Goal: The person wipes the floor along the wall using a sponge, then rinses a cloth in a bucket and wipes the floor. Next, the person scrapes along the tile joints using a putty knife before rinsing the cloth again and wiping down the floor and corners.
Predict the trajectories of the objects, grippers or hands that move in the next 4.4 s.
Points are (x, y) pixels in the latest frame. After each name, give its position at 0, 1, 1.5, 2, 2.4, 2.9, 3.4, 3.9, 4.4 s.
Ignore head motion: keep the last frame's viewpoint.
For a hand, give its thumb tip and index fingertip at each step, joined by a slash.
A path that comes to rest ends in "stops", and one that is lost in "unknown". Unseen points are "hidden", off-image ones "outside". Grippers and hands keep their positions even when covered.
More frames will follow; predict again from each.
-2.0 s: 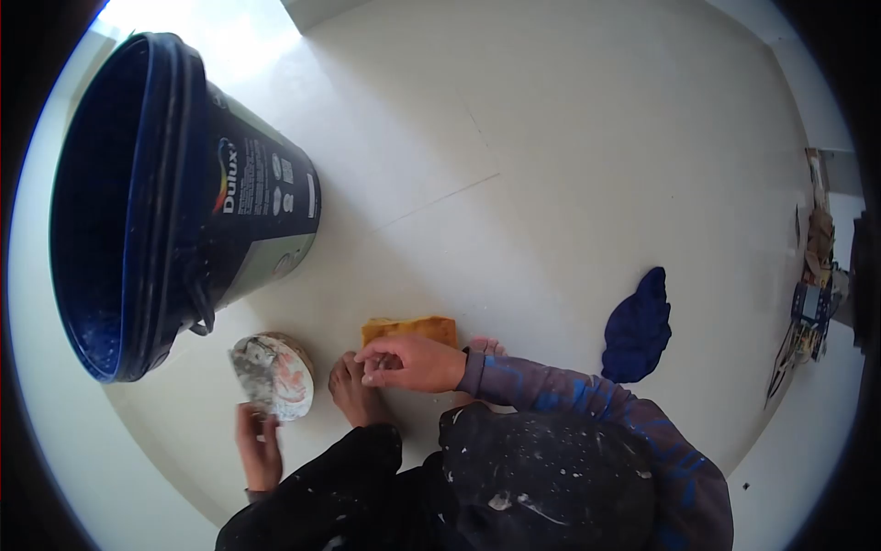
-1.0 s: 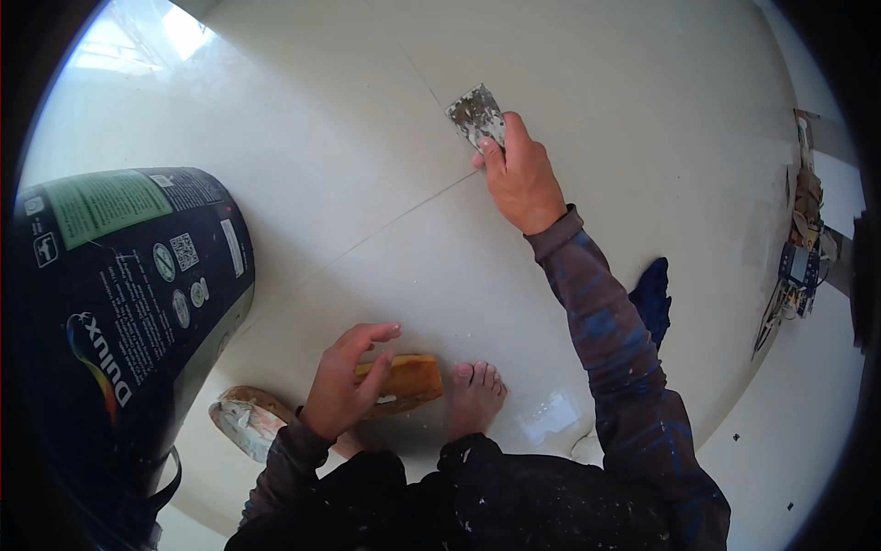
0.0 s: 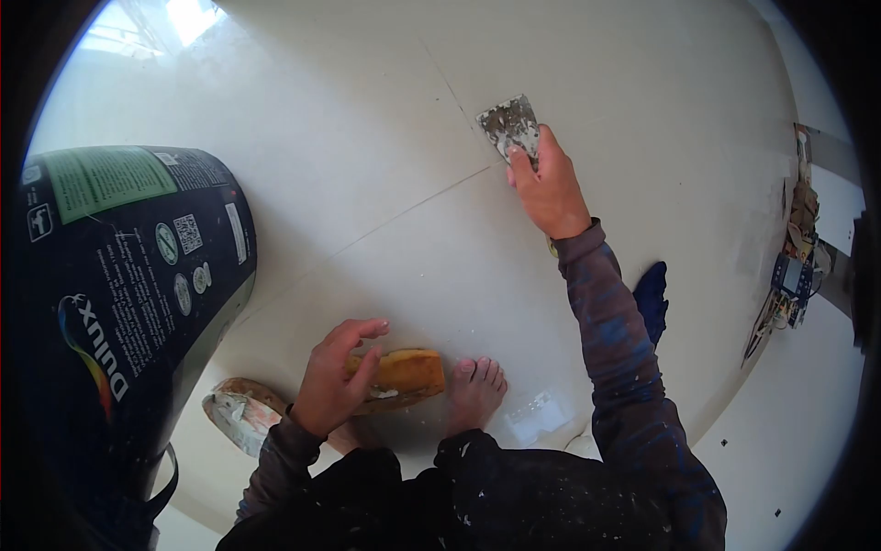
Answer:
putty knife with yellowish handle: (523, 160) (525, 163) (514, 155) (516, 147) (506, 137) (518, 144) (475, 143) (447, 315) (447, 315)
round bowl smeared with white grout: (248, 416) (248, 416) (248, 416) (248, 416) (248, 416) (248, 416) (248, 416) (263, 354) (266, 412)
small gray grout spreader: hidden hidden hidden hidden hidden (233, 410) (233, 410) (249, 328) (269, 323)
left hand: (375, 351)/(384, 324) (388, 349)/(399, 323) (390, 349)/(401, 322) (394, 355)/(406, 329) (386, 356)/(397, 331) (347, 390)/(348, 366) (247, 447)/(224, 438) (270, 403)/(260, 387) (266, 428)/(242, 394)
right hand: (512, 148)/(524, 150) (516, 150)/(526, 152) (511, 150)/(529, 143) (506, 132)/(513, 136) (497, 128)/(517, 127) (496, 124)/(496, 125) (451, 151)/(466, 139) (438, 259)/(429, 229) (289, 411)/(254, 394)

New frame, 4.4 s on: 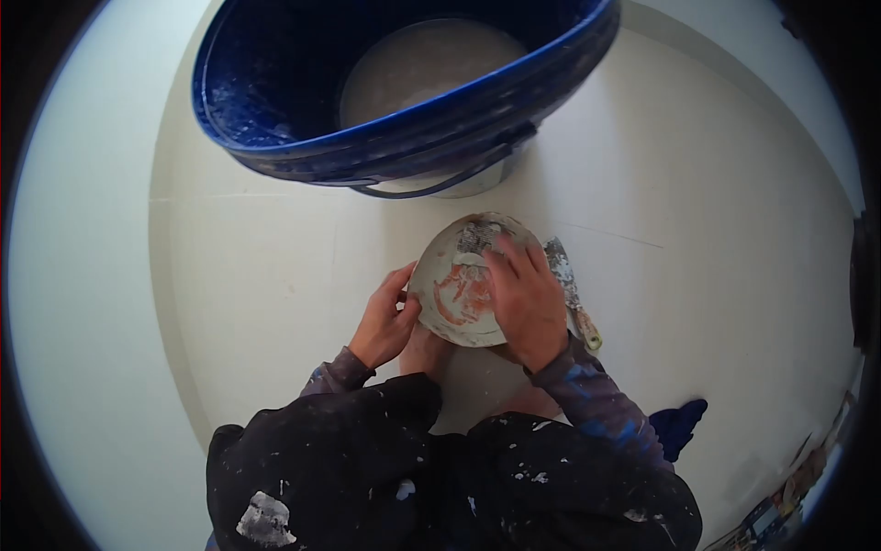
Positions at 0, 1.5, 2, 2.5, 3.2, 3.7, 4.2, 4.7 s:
round bowl smeared with white grout: (475, 280) (550, 299) (546, 291) (553, 290) (561, 291) (569, 293) (572, 295) (576, 297)
small gray grout spreader: (475, 244) (523, 298) (671, 263) (667, 252) (672, 223) (678, 211) (680, 198) (652, 312)
left hand: (417, 300)/(421, 264) (524, 287)/(536, 260) (499, 264)/(511, 240) (504, 266)/(513, 241) stops
right hand: (492, 292)/(493, 260) (538, 311)/(541, 288) (670, 274)/(674, 253) (674, 266)/(671, 246) (680, 241)/(675, 222) (686, 230)/(682, 214) (685, 212)/(682, 199) (633, 328)/(640, 299)

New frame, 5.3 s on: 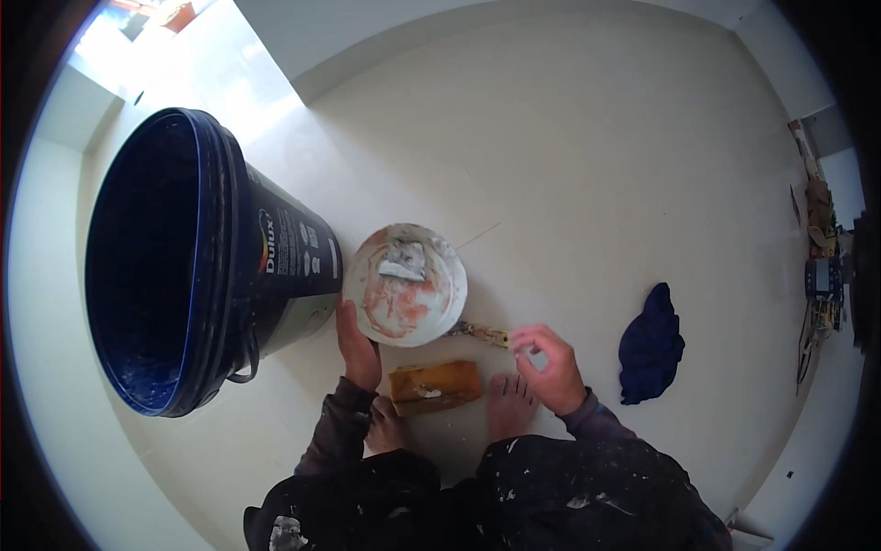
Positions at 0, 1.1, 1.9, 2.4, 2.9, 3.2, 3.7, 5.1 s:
putty knife with yellowish handle: (465, 328) (465, 328) (465, 328) (465, 328) (465, 328) (465, 328) (465, 328) (650, 324)
round bowl smeared with white grout: (405, 285) (397, 248) stops
small gray grout spreader: (403, 260) (391, 227) stops
left hand: (349, 304)/(358, 283) (376, 322)/(355, 294) (461, 399)/(462, 376) (474, 415)/(468, 398) (472, 415)/(468, 402) (470, 414)/(471, 400) (460, 393)/(462, 390) (396, 379)/(401, 381)
right hand: (516, 355)/(513, 340) (488, 360)/(492, 343) (479, 398)/(494, 392) (475, 407)/(489, 397) (475, 412)/(487, 399) (473, 407)/(488, 394) (475, 400)/(489, 390) (629, 354)/(638, 351)

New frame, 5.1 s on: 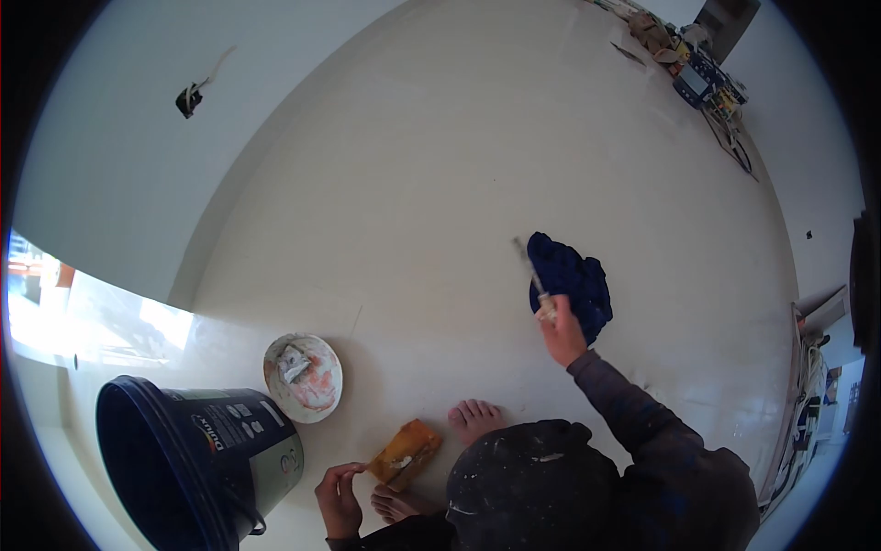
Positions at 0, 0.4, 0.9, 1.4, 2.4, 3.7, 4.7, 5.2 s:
putty knife with yellowish handle: (535, 280) (557, 264) (576, 249) (430, 262) (219, 463) hidden (258, 534) (419, 458)
dark blue cloth: (574, 285) (567, 278) (564, 299) (444, 396) (252, 491) (289, 479) (230, 492) (215, 504)
left hand: (352, 471)/(357, 470) (328, 484)/(326, 469) (347, 447)/(345, 426) (275, 513)/(304, 454) (199, 493)/(195, 485) (247, 491)/(245, 480) (235, 483)/(247, 478) (209, 493)/(224, 488)
right hand: (538, 316)/(547, 307) (564, 291)/(579, 282) (564, 284)/(566, 275) (509, 399)/(450, 388) (219, 478)/(217, 459) (282, 481)/(292, 481) outside (393, 498)/(422, 480)

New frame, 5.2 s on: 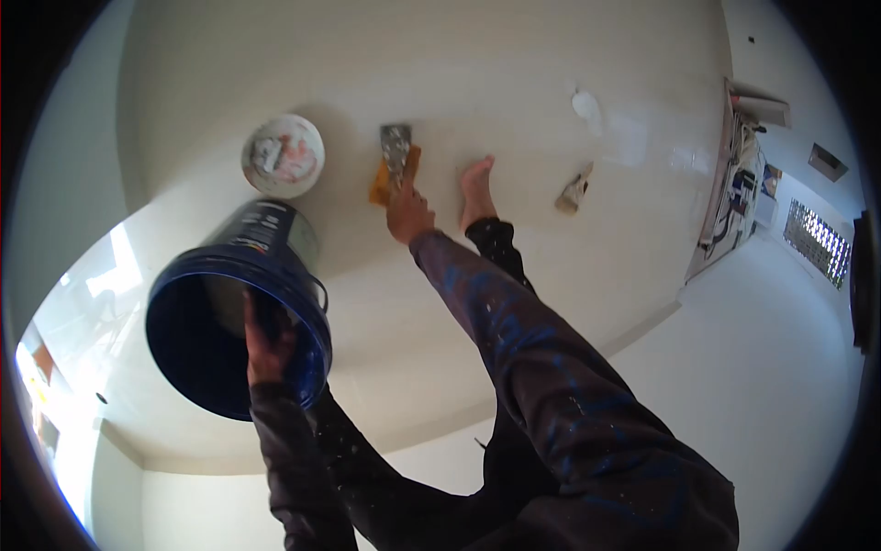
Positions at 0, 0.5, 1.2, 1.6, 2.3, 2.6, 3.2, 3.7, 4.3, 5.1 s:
dark blue cloth: (270, 320) (244, 424) (264, 381) (234, 431) (252, 350) (243, 373) (240, 437) (258, 342) (231, 383) (236, 456)
left hand: (261, 308)/(268, 294) (277, 502)/(273, 471) (202, 363)/(197, 353) (179, 394)/(199, 352) (228, 348)/(225, 354) (263, 380)/(238, 383) (209, 415)/(224, 396) (233, 335)/(247, 333) (251, 395)/(223, 387) (191, 444)/(179, 385)
right hand: (392, 209)/(407, 183) (269, 423)/(256, 390) (214, 385)/(232, 403) (226, 433)/(230, 460) (267, 361)/(238, 324) (238, 370)/(246, 378) (233, 448)/(235, 455) (276, 377)/(259, 340) (231, 376)/(239, 380) (254, 458)/(248, 468)

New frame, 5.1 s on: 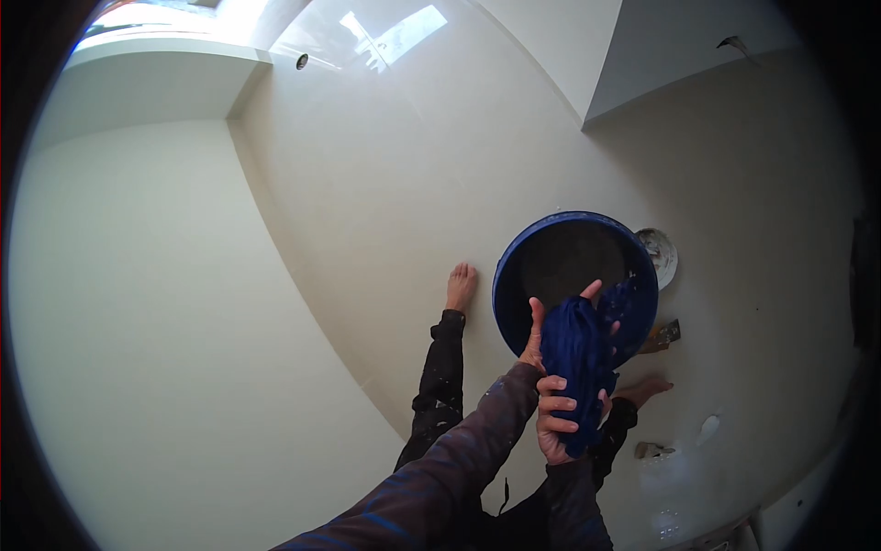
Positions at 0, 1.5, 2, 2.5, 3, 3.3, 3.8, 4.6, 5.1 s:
dark blue cloth: (578, 365) (571, 367) (574, 372) (571, 337) (564, 324) (595, 400) outside hidden hidden
left hand: (531, 295)/(606, 293) (549, 313)/(615, 312) (582, 344)/(578, 321) (569, 324)/(560, 298) (555, 330)/(548, 279) (575, 400)/(559, 360) unknown
right hand: (608, 390)/(561, 374) (604, 398)/(537, 380) (542, 389)/(542, 378) (544, 361)/(578, 328) (558, 360)/(585, 325) (582, 456)/(627, 416) unknown

